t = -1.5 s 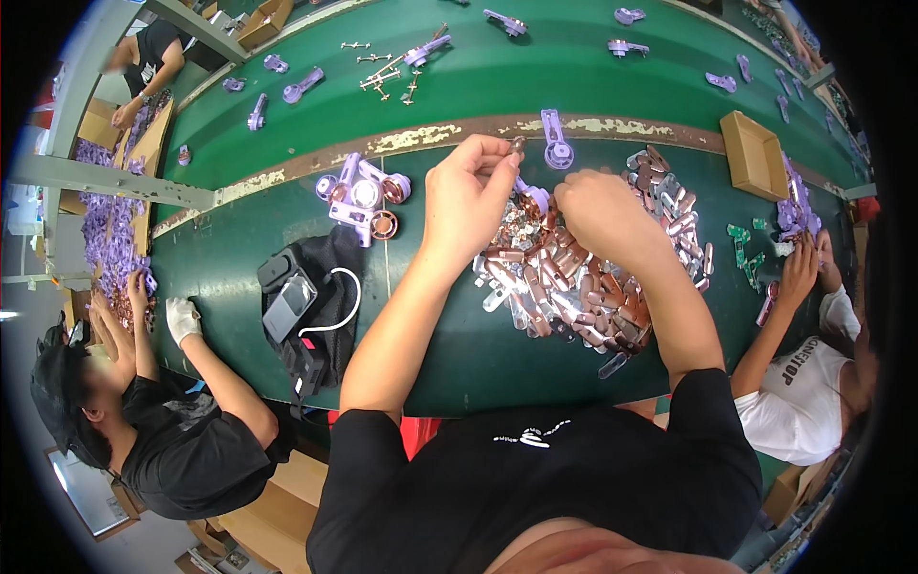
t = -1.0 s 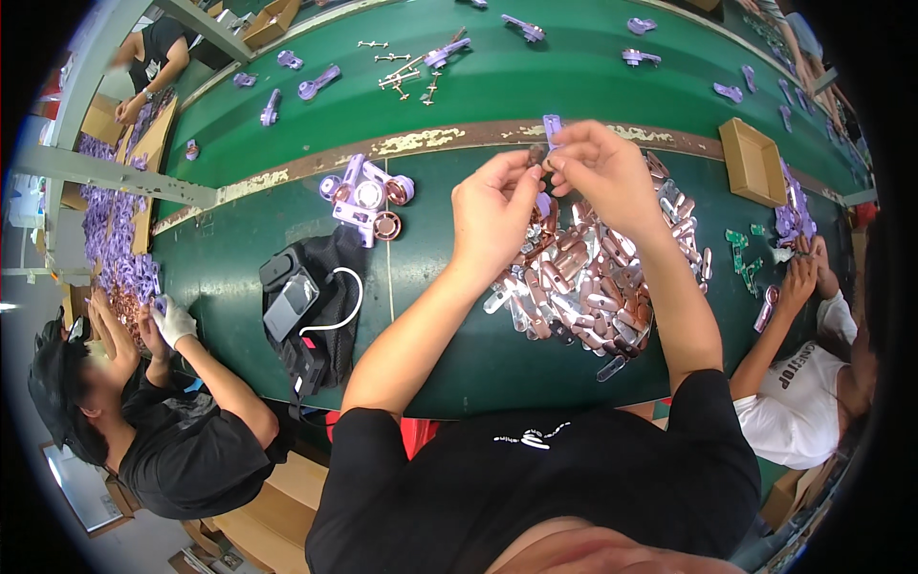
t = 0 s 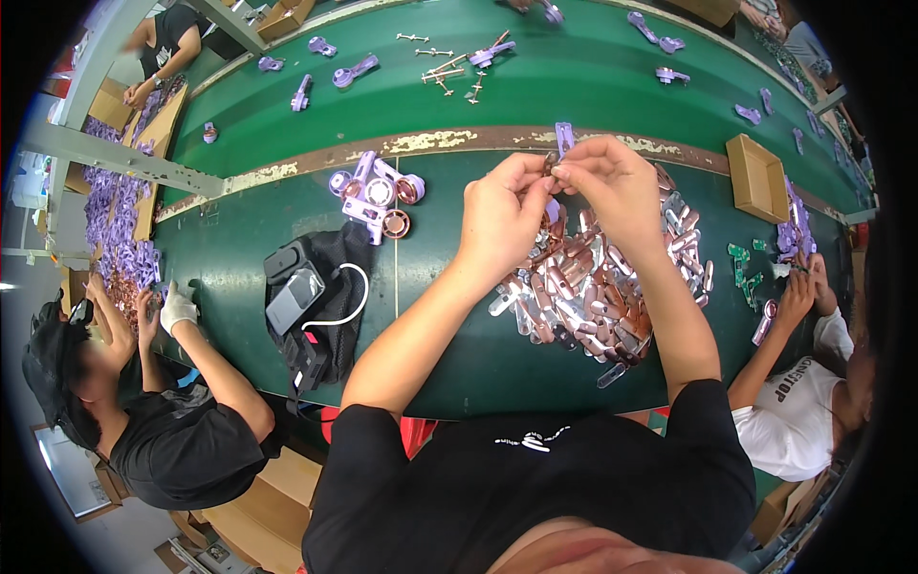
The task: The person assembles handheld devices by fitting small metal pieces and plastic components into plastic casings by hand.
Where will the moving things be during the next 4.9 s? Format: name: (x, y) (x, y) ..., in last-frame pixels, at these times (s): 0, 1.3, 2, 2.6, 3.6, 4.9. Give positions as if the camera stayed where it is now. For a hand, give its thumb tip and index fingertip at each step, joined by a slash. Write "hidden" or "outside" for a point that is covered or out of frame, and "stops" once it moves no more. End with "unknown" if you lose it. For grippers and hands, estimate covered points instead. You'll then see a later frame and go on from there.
purple plastic casing: (565, 139) (601, 164) (598, 196) (606, 186) (694, 68) (689, 129)
oblong metallic plate: (551, 164) (535, 175) (586, 217) hidden hidden hidden
round purple plastic cap: (343, 77) (343, 77) (343, 77) (343, 77) (343, 77) (420, 72)
left hand: (547, 179)/(550, 165) (532, 164)/(546, 164) (574, 181)/(598, 205) (586, 217)/(586, 207) (475, 157)/(465, 149) (488, 159)/(484, 152)
right hand: (563, 168)/(567, 157) (607, 167)/(592, 136) (595, 189)/(580, 157) (592, 204)/(581, 166) (701, 61)/(699, 65) (493, 64)/(490, 53)

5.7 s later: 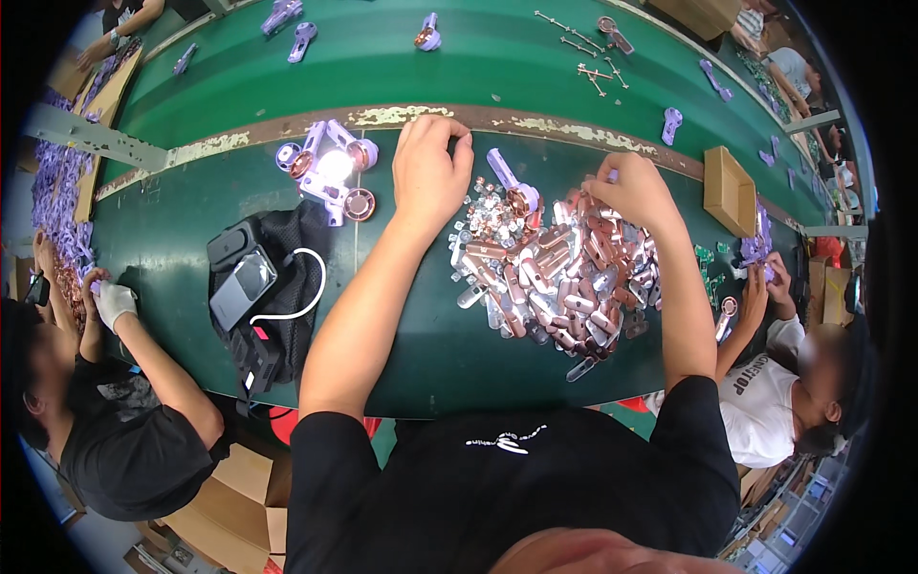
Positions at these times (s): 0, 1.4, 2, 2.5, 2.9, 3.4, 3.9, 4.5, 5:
oblong metallic plate: hidden (507, 126) (519, 133) (539, 157) (542, 165) (546, 164) (552, 163) (546, 161) (498, 129)
round purple plastic cap: (612, 177) (592, 200) (572, 203) (570, 210) (593, 191) (561, 205) (577, 205) (567, 209) (616, 85)
left hand: (464, 140)/(460, 137) (500, 132)/(507, 119) (513, 143)/(514, 132) (531, 165)/(535, 150) (535, 173)/(545, 156) (539, 168)/(547, 155) (548, 170)/(558, 167) (542, 171)/(555, 167) (501, 125)/(504, 128)
right hand: (595, 186)/(608, 186) (577, 207)/(576, 200) (564, 209)/(566, 203) (564, 215)/(565, 209) (568, 181)/(576, 169) (556, 191)/(544, 163) (566, 190)/(561, 169) (557, 188)/(556, 178) (606, 87)/(600, 51)

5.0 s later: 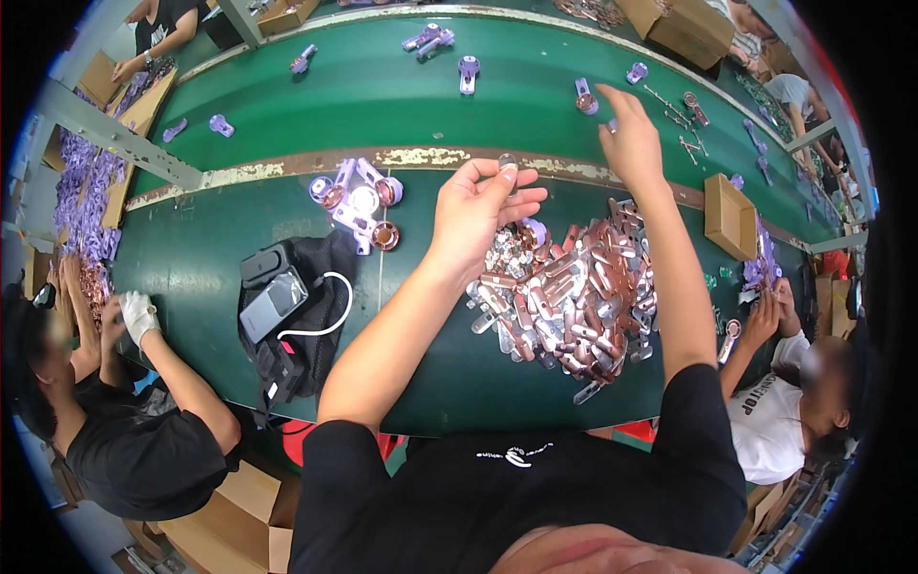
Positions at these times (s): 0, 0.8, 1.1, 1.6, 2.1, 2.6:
purple plastic casing: (585, 96) (562, 151) (533, 176) stops
oblong metallic plate: (509, 171) (509, 177) (533, 195) (531, 197) hidden hidden
round purple plastic cap: (612, 126) (588, 140) (574, 147) (569, 150) stops
left hand: (511, 168)/(514, 170) (478, 146)/(520, 167) (499, 157)/(544, 181) (511, 162)/(549, 183) (538, 182)/(549, 187) (543, 191)/(544, 197)
right hand: (608, 128)/(602, 94) (577, 117)/(561, 109) (544, 146)/(530, 134) (537, 151)/(525, 140) (538, 152)/(524, 139) (536, 161)/(522, 146)

